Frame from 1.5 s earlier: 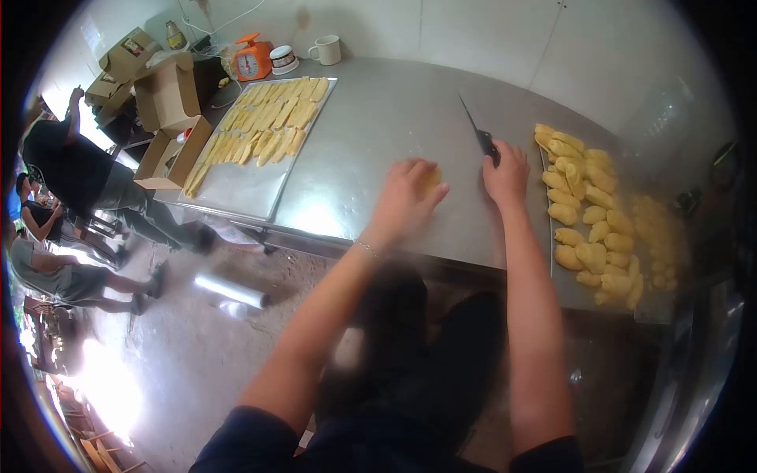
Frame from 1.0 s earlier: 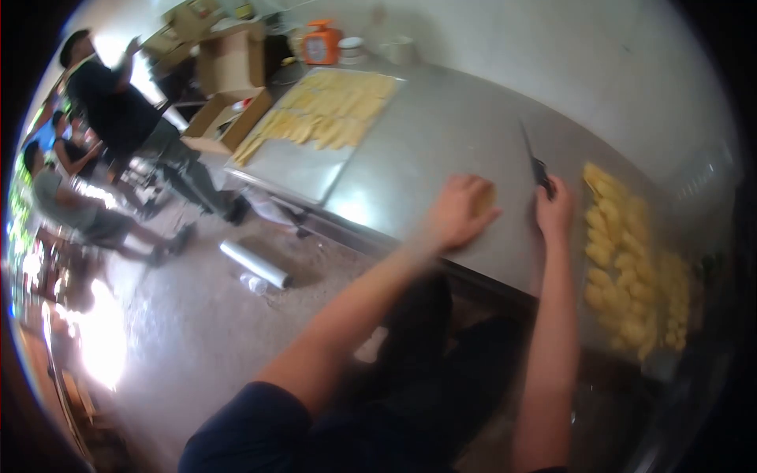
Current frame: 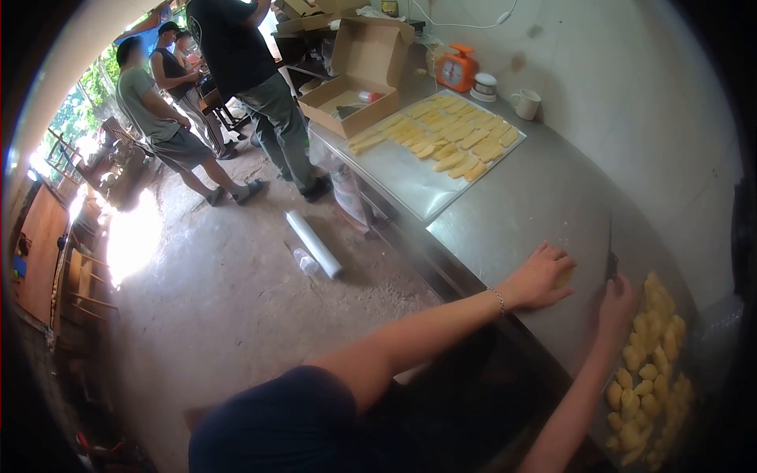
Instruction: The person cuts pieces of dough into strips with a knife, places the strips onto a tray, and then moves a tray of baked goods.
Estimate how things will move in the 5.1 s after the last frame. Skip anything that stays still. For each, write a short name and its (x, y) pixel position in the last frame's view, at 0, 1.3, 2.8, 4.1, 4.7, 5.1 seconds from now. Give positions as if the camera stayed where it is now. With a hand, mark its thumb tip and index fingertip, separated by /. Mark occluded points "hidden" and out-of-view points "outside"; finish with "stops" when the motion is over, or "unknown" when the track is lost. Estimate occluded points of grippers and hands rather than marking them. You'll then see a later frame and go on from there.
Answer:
black-handled kitchen knife: (612, 254) (612, 268) (577, 308) (571, 307) (570, 309) (581, 298)
yellow dough piece: (564, 276) (560, 281) (566, 297) stops
left hand: (569, 292)/(571, 265) (540, 286)/(573, 268) (554, 313)/(571, 286) stops
right hand: (613, 282)/(620, 277) (606, 297)/(616, 287) (549, 351)/(576, 327) (533, 364)/(563, 335) (534, 364)/(562, 336) (544, 355)/(575, 327)

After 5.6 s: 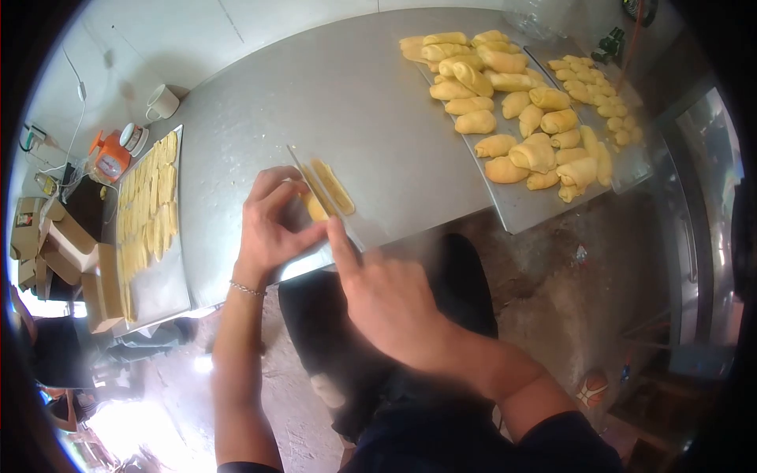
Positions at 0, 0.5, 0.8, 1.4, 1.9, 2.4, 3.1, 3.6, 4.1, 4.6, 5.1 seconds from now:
black-handled kitchen knife: (316, 189) (321, 200) (311, 173) (309, 177) (312, 185) (338, 225) (316, 211) (316, 202) (297, 174) (293, 169) (298, 173)
right hand: (357, 279)/(341, 220) (369, 288)/(354, 231) (339, 238)/(329, 191) (348, 247)/(336, 202) (349, 251)/(339, 205) (391, 305)/(373, 249) (371, 306)/(346, 245) (366, 298)/(341, 236) (344, 254)/(329, 202) (334, 245)/(321, 193) (334, 235)/(324, 191)

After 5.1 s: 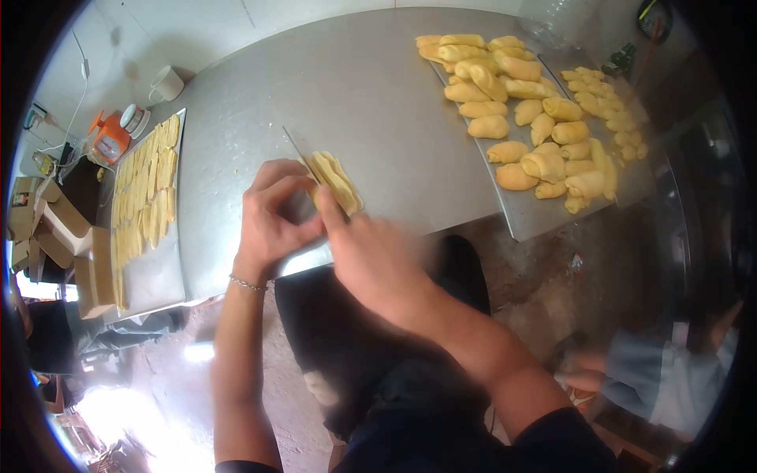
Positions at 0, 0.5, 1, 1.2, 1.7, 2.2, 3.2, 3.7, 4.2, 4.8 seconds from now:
black-handled kitchen knife: (307, 166) (320, 182) (329, 197) (312, 176) (344, 228) (326, 212) (307, 173) (319, 196) (325, 206) (354, 239)
right hand: (341, 232)/(333, 186) (357, 255)/(349, 209) (369, 277)/(357, 226) (352, 248)/(341, 199) (401, 315)/(390, 259) (369, 302)/(353, 242) (348, 255)/(334, 201) (361, 279)/(347, 225) (370, 286)/(357, 235) (399, 329)/(390, 277)

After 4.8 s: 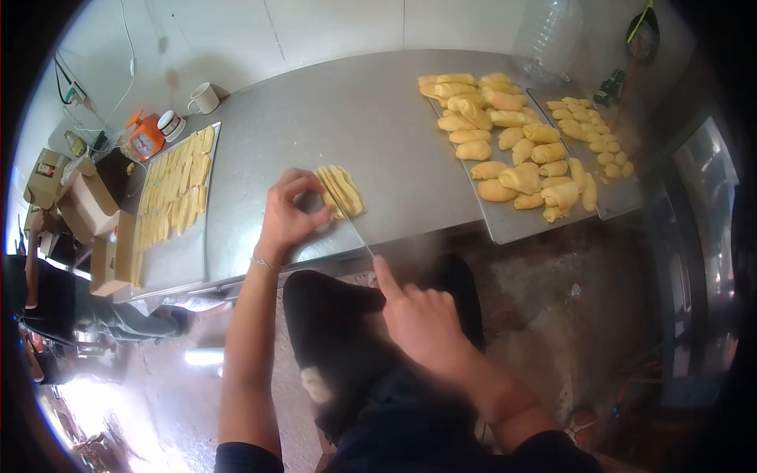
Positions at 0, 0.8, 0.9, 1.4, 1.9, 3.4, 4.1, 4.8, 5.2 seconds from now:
black-handled kitchen knife: (356, 228) (353, 227) (357, 232) (422, 211) (413, 127) stops
yellow dough strip: hidden (326, 201) (323, 199) (301, 219) (348, 300) hidden (310, 195) (317, 204) (315, 202)
left hand: (326, 208)/(318, 192) (319, 188)/(311, 187) (315, 188)/(310, 189) (291, 218)/(299, 207) (333, 308)/(356, 261) (333, 432)/(379, 402) (314, 201)/(297, 174) (313, 197)/(301, 178) (298, 224)/(303, 196)
right hand: (389, 308)/(384, 261) (391, 301)/(385, 257) (397, 304)/(388, 261) (451, 269)/(447, 228) (420, 164)/(426, 134) stops

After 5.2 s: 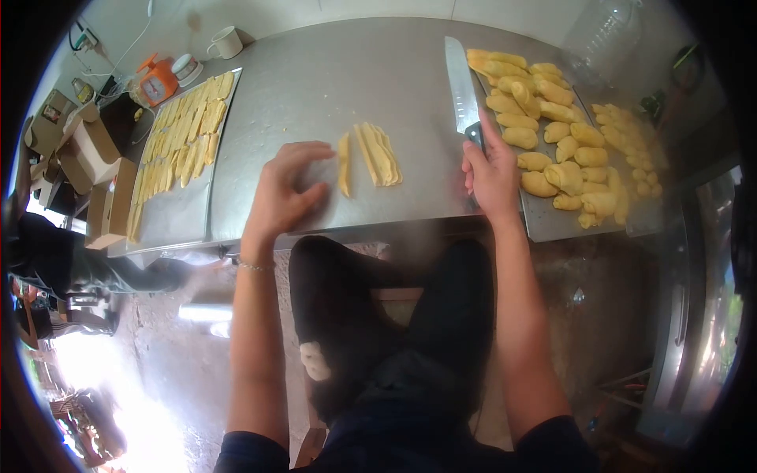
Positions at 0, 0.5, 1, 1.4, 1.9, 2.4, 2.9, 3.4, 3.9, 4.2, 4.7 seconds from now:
black-handled kitchen knife: (464, 99) (374, 160) (361, 161) (361, 160) (361, 164) (350, 146) (353, 156) (357, 172) (357, 174) (348, 154) (431, 153)
left hand: (322, 187)/(332, 156) (348, 182)/(345, 162) (348, 183)/(346, 161) (350, 183)/(348, 160) (349, 183)/(347, 161) (350, 182)/(346, 163) (347, 180)/(343, 165) (346, 180)/(343, 167) (346, 180)/(341, 168) (343, 177)/(340, 166) (354, 173)/(326, 172)
right hand: (466, 146)/(476, 115) (406, 233)/(403, 178) (386, 251)/(382, 192) (385, 252)/(383, 194) (380, 254)/(382, 198) (371, 224)/(372, 178) (372, 234)/(369, 185) (377, 243)/(373, 196) (383, 240)/(373, 193) (374, 223)/(368, 176) (450, 215)/(453, 163)

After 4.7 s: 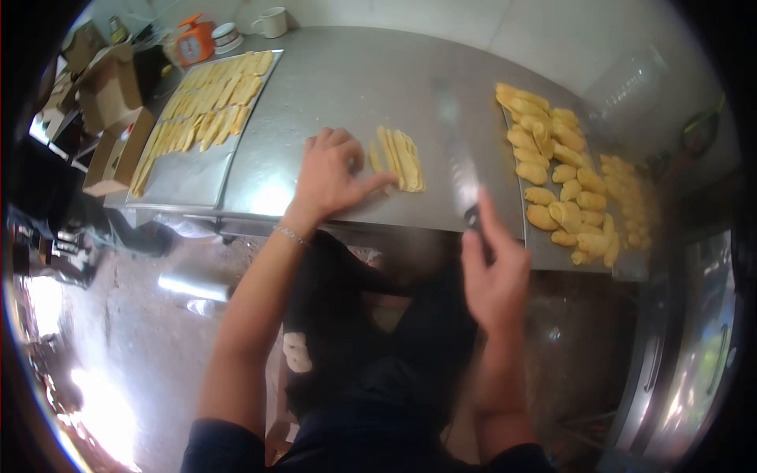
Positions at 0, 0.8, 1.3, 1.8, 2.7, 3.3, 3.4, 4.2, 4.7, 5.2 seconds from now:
black-handled kitchen knife: (461, 169) (460, 77) (456, 79) (455, 81) stops
yellow dough strip: (377, 166) (374, 172) hidden hidden (155, 179) (154, 181) (150, 179) (146, 172) stops
left hand: (381, 174)/(354, 167) (348, 166)/(351, 169) outside outside (156, 189)/(155, 185) (155, 187)/(149, 180) (151, 184)/(146, 176) (149, 186)/(148, 183) (180, 172)/(173, 165) (402, 178)/(371, 168)
right hand: (468, 228)/(479, 182) (457, 102)/(465, 86) (456, 104)/(462, 87) stops

